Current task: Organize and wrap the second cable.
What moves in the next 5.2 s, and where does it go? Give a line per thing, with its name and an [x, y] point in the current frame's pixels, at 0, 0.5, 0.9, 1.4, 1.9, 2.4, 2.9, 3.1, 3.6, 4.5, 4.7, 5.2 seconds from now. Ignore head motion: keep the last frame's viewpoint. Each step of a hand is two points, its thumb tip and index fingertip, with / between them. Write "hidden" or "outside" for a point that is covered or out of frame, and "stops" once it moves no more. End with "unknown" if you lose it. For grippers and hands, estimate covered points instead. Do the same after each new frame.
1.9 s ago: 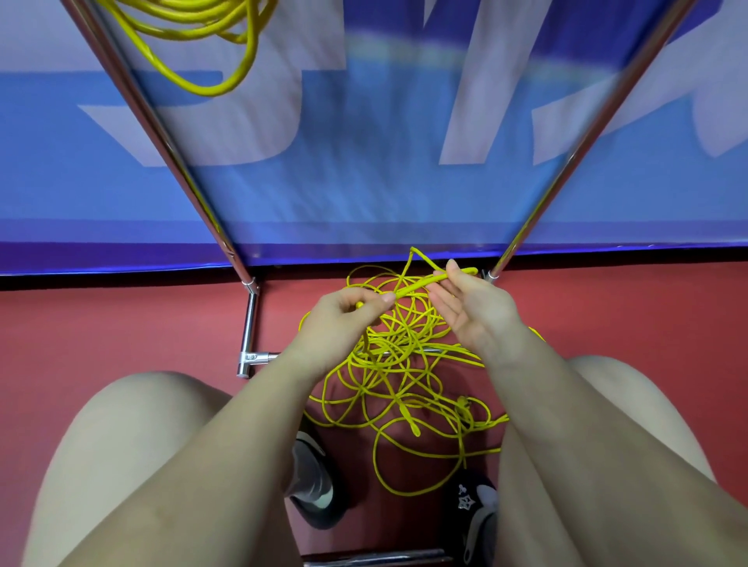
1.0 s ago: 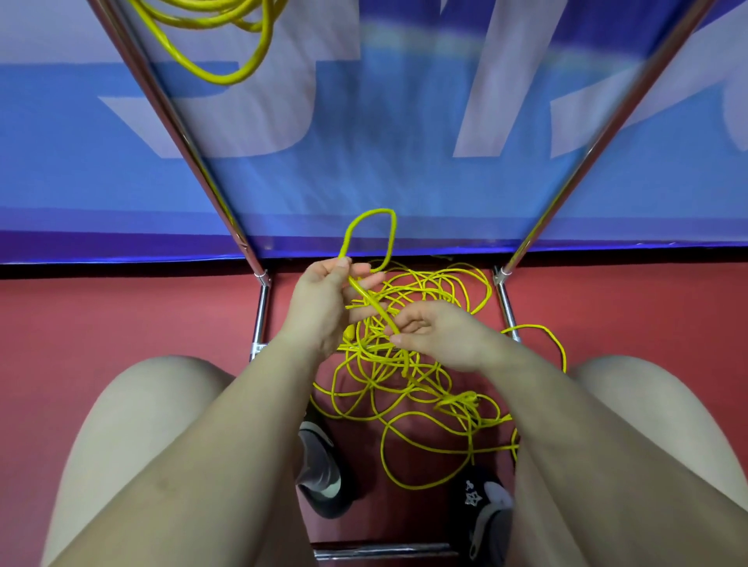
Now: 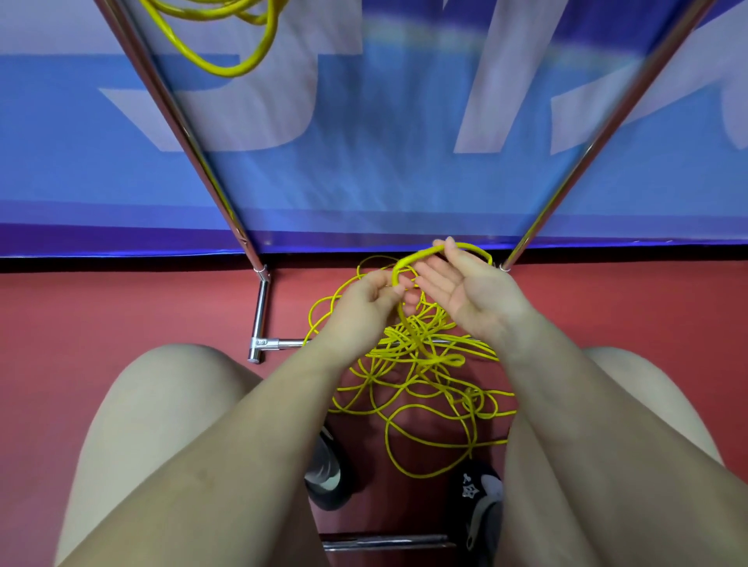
long yellow power cable: [411, 339] [388, 335] [414, 336] [418, 334] [421, 336] [401, 339] [396, 340] [407, 342] [400, 340] [409, 348] [403, 344] [398, 343]
left hand: [400, 284]/[413, 285] [334, 243]/[341, 246] [419, 291]/[425, 292] [398, 296]/[401, 296] [410, 302]/[407, 305] [383, 270]/[389, 278] [342, 238]/[354, 234] [397, 278]/[412, 270] [385, 274]/[401, 279] [408, 311]/[419, 305] [389, 284]/[402, 277] [364, 258]/[371, 249]
right hand: [441, 240]/[426, 242] [413, 309]/[410, 298] [433, 265]/[432, 261] [462, 250]/[460, 258] [479, 259]/[479, 263] [409, 263]/[392, 286] [408, 295]/[406, 293] [435, 249]/[434, 256] [423, 258]/[414, 261] [447, 249]/[440, 254] [418, 269]/[415, 268] [409, 300]/[410, 300]

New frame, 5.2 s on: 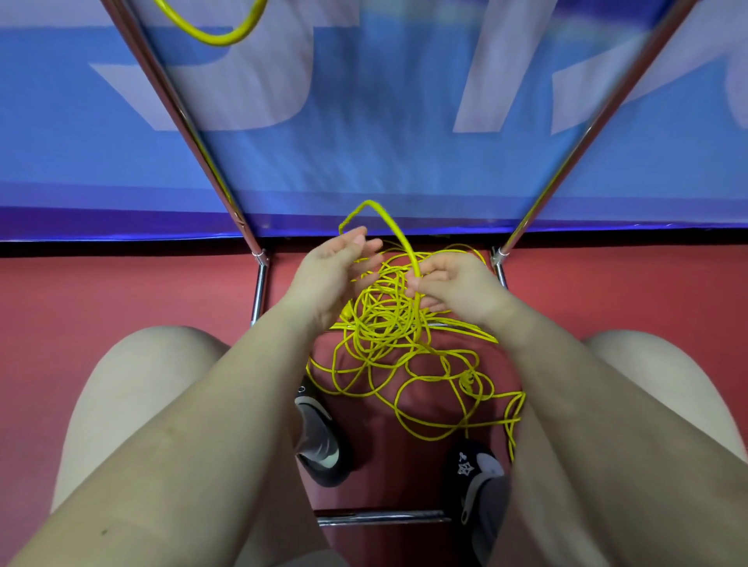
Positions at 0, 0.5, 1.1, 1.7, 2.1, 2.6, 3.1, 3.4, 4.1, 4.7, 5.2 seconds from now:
long yellow power cable: [395, 321] [405, 328] [389, 324] [400, 321] [397, 326] [384, 321] [408, 330] [390, 322] [405, 327] [390, 317] [390, 317]
left hand: [361, 237]/[368, 228] [406, 285]/[415, 289] [373, 255]/[388, 255] [386, 242]/[399, 241] [390, 260]/[406, 265] [358, 219]/[359, 203] [417, 293]/[422, 286] [376, 241]/[380, 235] [419, 287]/[431, 287] [372, 223]/[382, 215] [390, 250]/[395, 247]
right hand: [406, 279]/[408, 279] [439, 225]/[431, 230] [404, 325]/[403, 312] [408, 268]/[415, 267] [439, 236]/[432, 235] [401, 308]/[403, 304] [457, 227]/[447, 225] [408, 308]/[405, 295] [440, 245]/[433, 238] [411, 279]/[413, 276] [416, 269]/[408, 259]

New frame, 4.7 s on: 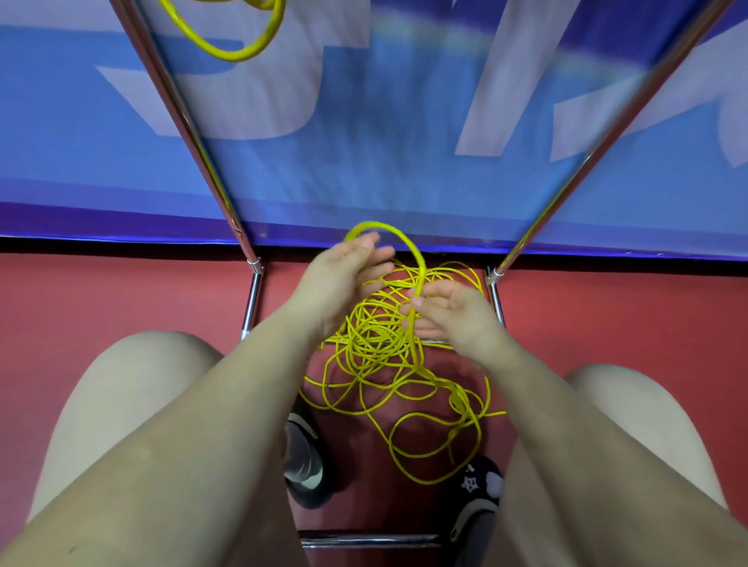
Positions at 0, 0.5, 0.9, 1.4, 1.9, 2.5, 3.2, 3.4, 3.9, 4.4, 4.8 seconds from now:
long yellow power cable: [386, 337] [386, 337] [381, 333] [392, 335] [388, 335] [386, 339] [392, 331] [392, 330] [384, 315] [404, 315] [391, 304]
left hand: [372, 241]/[382, 233] [388, 269]/[394, 266] [373, 242]/[382, 234] [388, 271]/[401, 270] [393, 272]/[403, 266] [377, 248]/[387, 245] [399, 282]/[406, 291] [390, 255]/[399, 261] [391, 217]/[393, 233] [415, 285]/[420, 277] [393, 216]/[396, 223]
right hand: [409, 299]/[410, 296] [414, 289]/[406, 278] [403, 306]/[407, 304] [416, 277]/[411, 267] [407, 286]/[409, 285] [387, 319]/[380, 305] [439, 171]/[432, 179] [406, 232]/[404, 224] [399, 292]/[396, 286] [467, 221]/[462, 221] [405, 266]/[400, 252]

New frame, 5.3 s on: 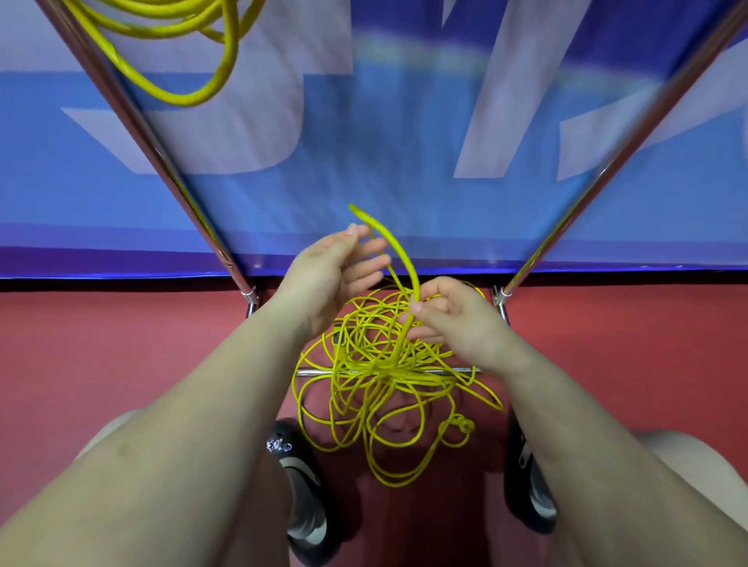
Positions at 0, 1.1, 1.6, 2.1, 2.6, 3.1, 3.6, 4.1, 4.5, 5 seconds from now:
left hand: [358, 227]/[375, 230] [384, 259]/[395, 258] [421, 321]/[413, 331] [392, 284]/[394, 289] [397, 270]/[398, 271] [395, 264]/[397, 267] [348, 243]/[351, 247] [355, 234]/[357, 235] [409, 277]/[411, 303] [377, 341]/[398, 319]
right hand: [405, 302]/[413, 300] [408, 297]/[402, 295] [469, 249]/[464, 253] [410, 284]/[415, 259] [388, 310]/[405, 298] [417, 297]/[415, 295] [455, 313]/[460, 317] [389, 324]/[386, 304] [404, 302]/[403, 294] [450, 264]/[446, 271]

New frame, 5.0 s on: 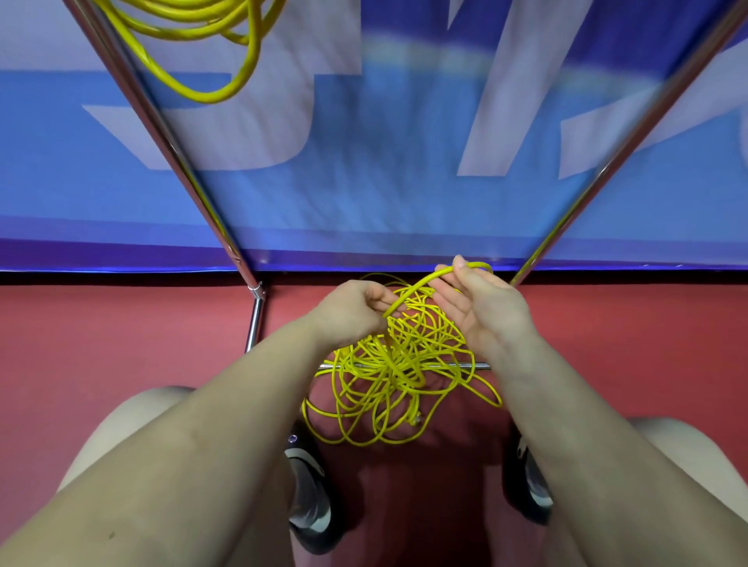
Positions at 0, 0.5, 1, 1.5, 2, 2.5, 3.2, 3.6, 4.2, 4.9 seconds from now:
long yellow power cable: [400, 357] [393, 355] [391, 355] [381, 359] [389, 358] [395, 354] [398, 351] [387, 349] [402, 342] [385, 340]
left hand: [382, 331]/[403, 310] [403, 285]/[401, 279] [371, 250]/[374, 251] [367, 240]/[367, 238] [403, 265]/[406, 274] [390, 268]/[399, 284] [396, 250]/[416, 255] [375, 216]/[397, 234] [371, 239]/[404, 246] [319, 273]/[336, 280]
right hand: [453, 257]/[449, 263] [406, 287]/[402, 283] [401, 327]/[410, 331] [385, 334]/[406, 287] [396, 301]/[409, 308] [442, 269]/[430, 287] [440, 252]/[426, 258] [430, 199]/[418, 237] [415, 249]/[428, 248] [443, 217]/[439, 222]

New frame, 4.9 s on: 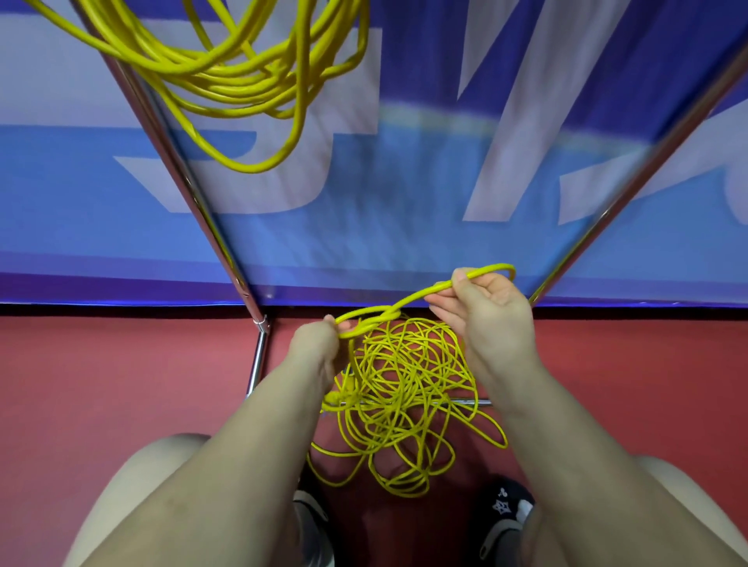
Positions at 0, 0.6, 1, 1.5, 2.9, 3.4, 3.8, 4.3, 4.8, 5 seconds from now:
long yellow power cable: [400, 386] [413, 395] [402, 402] [398, 392] [406, 393] [401, 397] [416, 391] [414, 401] [415, 392] [415, 390]
left hand: [332, 315]/[350, 323] [424, 338]/[424, 327] [394, 299]/[396, 304] [354, 278]/[358, 284] [398, 315]/[411, 341] [372, 314]/[382, 330] [413, 324]/[417, 311] [433, 333]/[426, 315] [414, 335]/[405, 324] [399, 312]/[405, 311]
right hand: [456, 269]/[453, 275] [437, 269]/[438, 283] [399, 314]/[403, 318] [446, 332]/[438, 339] [425, 300]/[425, 310] [439, 292]/[430, 306] [464, 281]/[459, 291] [430, 289]/[431, 306] [497, 264]/[485, 275] [506, 272]/[495, 282]

